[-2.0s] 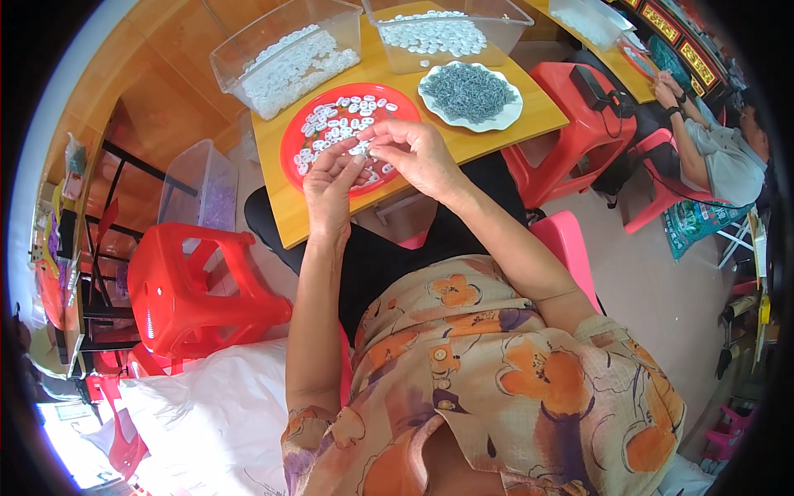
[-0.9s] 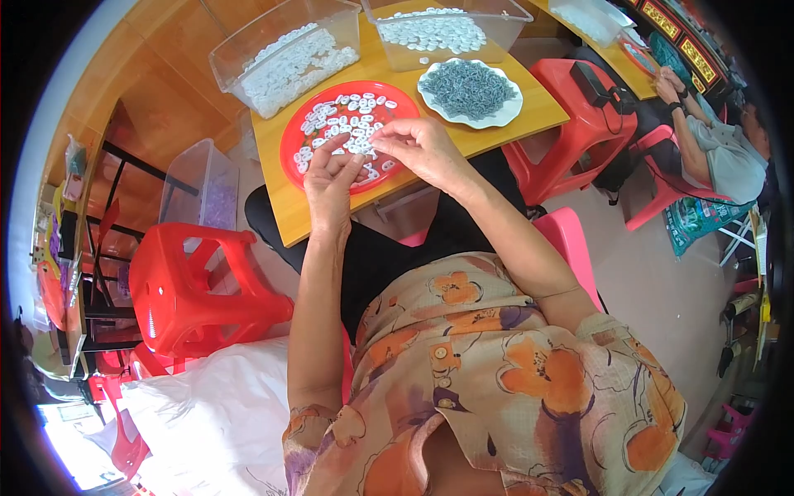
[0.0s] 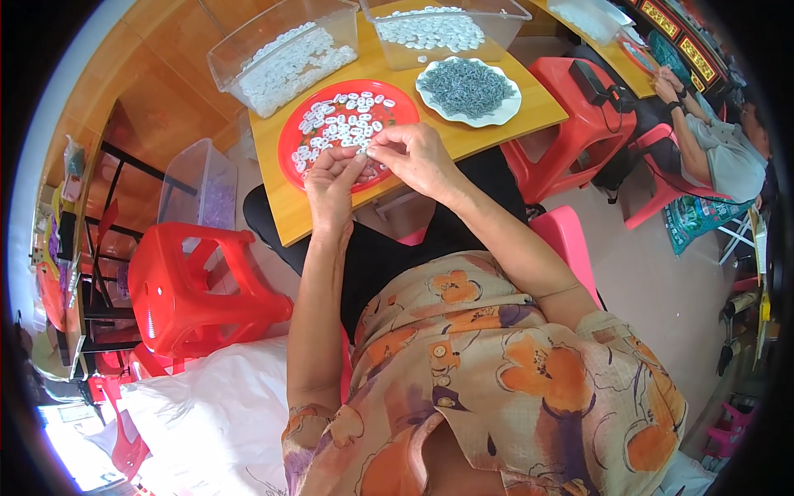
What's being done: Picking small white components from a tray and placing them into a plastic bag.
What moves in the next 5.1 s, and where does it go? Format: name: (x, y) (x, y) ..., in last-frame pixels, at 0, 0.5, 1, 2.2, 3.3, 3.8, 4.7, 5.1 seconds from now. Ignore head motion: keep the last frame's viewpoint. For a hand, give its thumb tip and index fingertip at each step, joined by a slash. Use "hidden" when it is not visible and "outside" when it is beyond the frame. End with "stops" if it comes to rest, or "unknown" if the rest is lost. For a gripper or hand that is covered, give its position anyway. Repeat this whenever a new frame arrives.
white oval plastic button base: (363, 148) (364, 147) (333, 150) (341, 140) (352, 144) stops
left hand: (361, 166)/(356, 160) (358, 164)/(354, 160) (330, 162)/(327, 158) (335, 159)/(336, 153) (345, 159)/(348, 152) (345, 159)/(346, 157) stops
right hand: (372, 161)/(375, 158) (373, 155)/(374, 152) (375, 165)/(380, 154) (360, 140)/(351, 145) (367, 140)/(360, 132) (370, 143)/(358, 135) stops

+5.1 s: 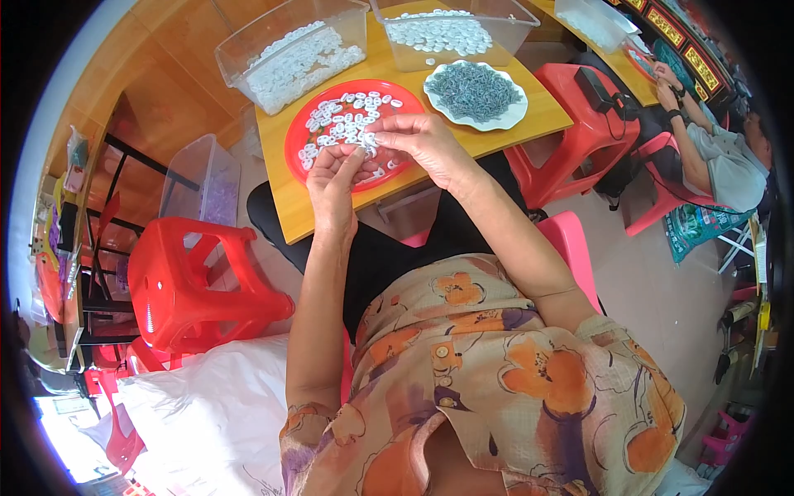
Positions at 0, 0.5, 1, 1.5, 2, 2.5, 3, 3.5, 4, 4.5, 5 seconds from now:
right hand: (377, 148)/(368, 142) (376, 150)/(369, 144) (375, 153)/(370, 148) (374, 152)/(366, 148) (375, 151)/(370, 150) (374, 155)/(374, 152) (373, 155)/(372, 152) (376, 156)/(375, 154) (371, 153)/(368, 159) (370, 158)/(360, 159) (384, 155)/(370, 160)

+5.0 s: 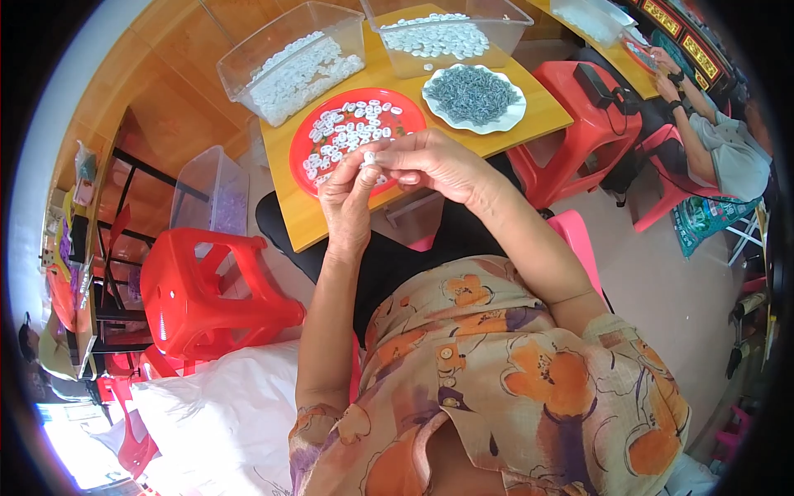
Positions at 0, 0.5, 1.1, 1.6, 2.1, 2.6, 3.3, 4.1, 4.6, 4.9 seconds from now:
white oval plastic button base: (370, 160) (434, 163) (450, 155) (450, 154) hidden hidden (445, 169) (437, 175) (478, 239) outside
white oval plastic button cap: (370, 159) (434, 163) (450, 155) (450, 154) hidden hidden (445, 169) (437, 175) (478, 239) outside
left hand: (377, 174)/(377, 154) (437, 177)/(433, 165) (446, 166)/(444, 165) (445, 165)/(444, 164) (443, 177)/(448, 168) (443, 177)/(449, 167) (448, 191)/(440, 170) (440, 188)/(441, 173) (471, 238)/(467, 231) (472, 252)/(469, 235)
right hand: (383, 163)/(371, 169) (441, 172)/(441, 173) (457, 167)/(455, 160) (457, 167)/(456, 161) (460, 167)/(461, 166) (458, 165)/(459, 163) (451, 178)/(453, 188) (449, 181)/(452, 195) (481, 235)/(474, 243) (476, 53)/(444, 75)

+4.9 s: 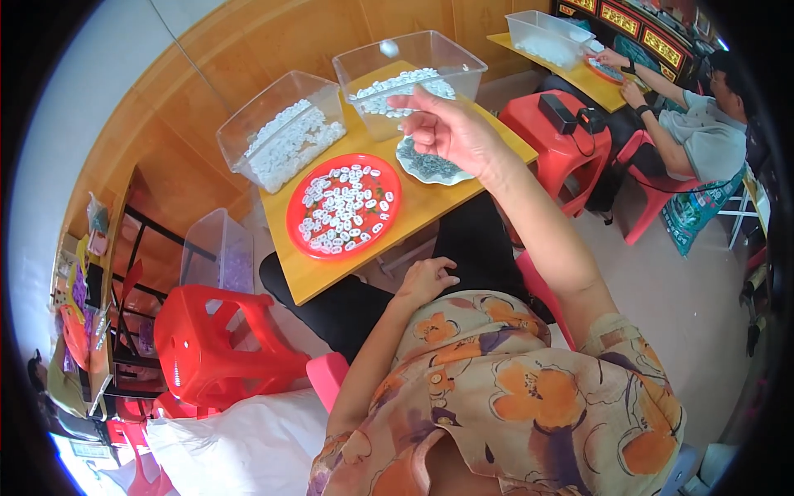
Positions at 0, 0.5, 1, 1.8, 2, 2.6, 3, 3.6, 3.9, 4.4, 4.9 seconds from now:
left hand: (455, 292)/(452, 277) (456, 295)/(454, 277) (455, 300)/(454, 282) (430, 301)/(428, 293) (432, 298)/(431, 293) (374, 239)/(377, 229) (379, 240)/(383, 236) (386, 243)/(386, 233) (388, 243)/(387, 231) (375, 240)/(383, 233) (376, 239)/(383, 232)
right hand: (416, 124)/(396, 146) (413, 265)/(415, 270) (409, 267)/(412, 271) (316, 237)/(319, 231) (318, 236)/(323, 230) (391, 230)/(392, 229) (390, 236)/(388, 243) (398, 232)/(395, 241) (397, 233)/(391, 239) (472, 166)/(473, 162) (441, 155)/(441, 151)

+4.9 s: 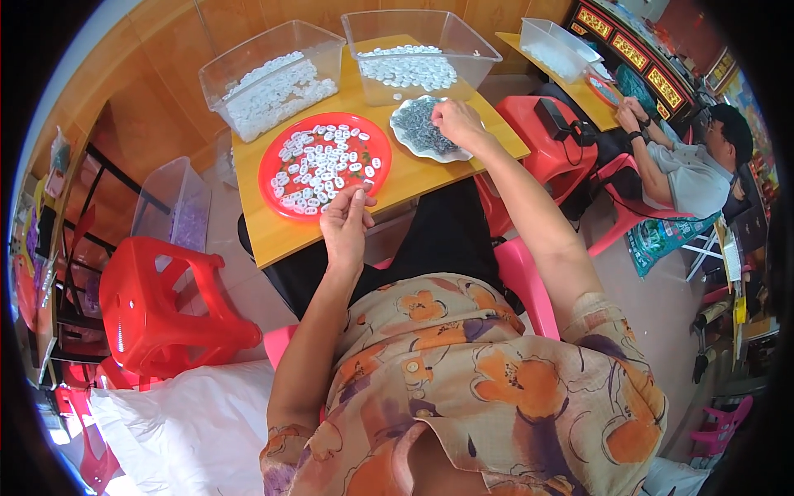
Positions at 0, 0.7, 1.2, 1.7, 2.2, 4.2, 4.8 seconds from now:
small grey metal spring: hidden hidden (448, 123) (385, 151) (376, 188) stops
right hand: (436, 129)/(436, 126) (445, 138)/(443, 137) (450, 135)/(448, 133) (395, 159)/(390, 159) (386, 192)/(377, 198) (382, 199)/(375, 207) (381, 200)/(375, 208)

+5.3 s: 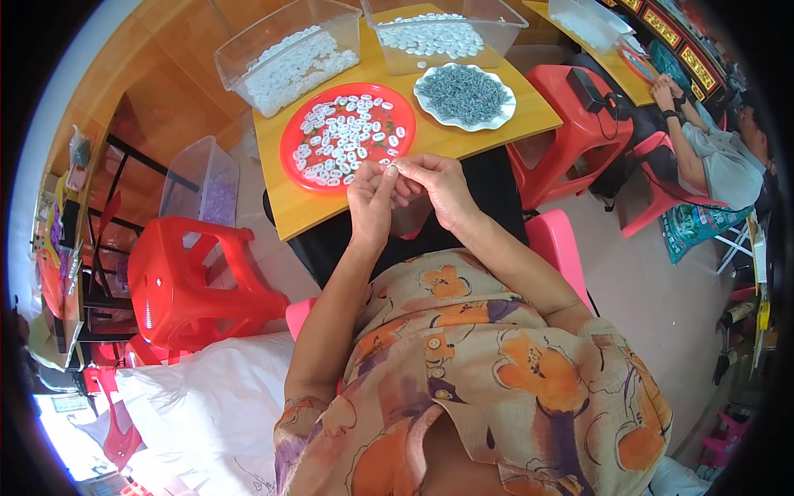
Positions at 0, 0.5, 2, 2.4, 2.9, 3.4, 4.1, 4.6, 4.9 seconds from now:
white oval plastic button base: (392, 166) (396, 158) (357, 154) (356, 156) (364, 153) (366, 157) (373, 160) (382, 159) (386, 161)
small grey metal spring: (393, 164) (398, 156) (357, 154) (356, 156) (364, 153) (366, 157) (373, 160) (382, 159) (386, 161)
white oval plastic button cap: hidden hidden hidden hidden (375, 159) (382, 172) (384, 167) (401, 148) (401, 150)
left hand: (393, 177)/(395, 182) (392, 173)/(393, 177) (354, 165)/(361, 173) (355, 166)/(362, 172) (357, 167)/(365, 174) (358, 168)/(366, 175) (363, 168)/(371, 177) (369, 170)/(376, 176) (375, 170)/(380, 175)
right hand: (403, 172)/(397, 182) (406, 168)/(398, 177) (374, 149)/(380, 149) (376, 145)/(374, 145) (384, 171)/(375, 169) (384, 187)/(376, 173) (391, 179)/(381, 178) (406, 162)/(398, 151) (408, 162)/(399, 151)

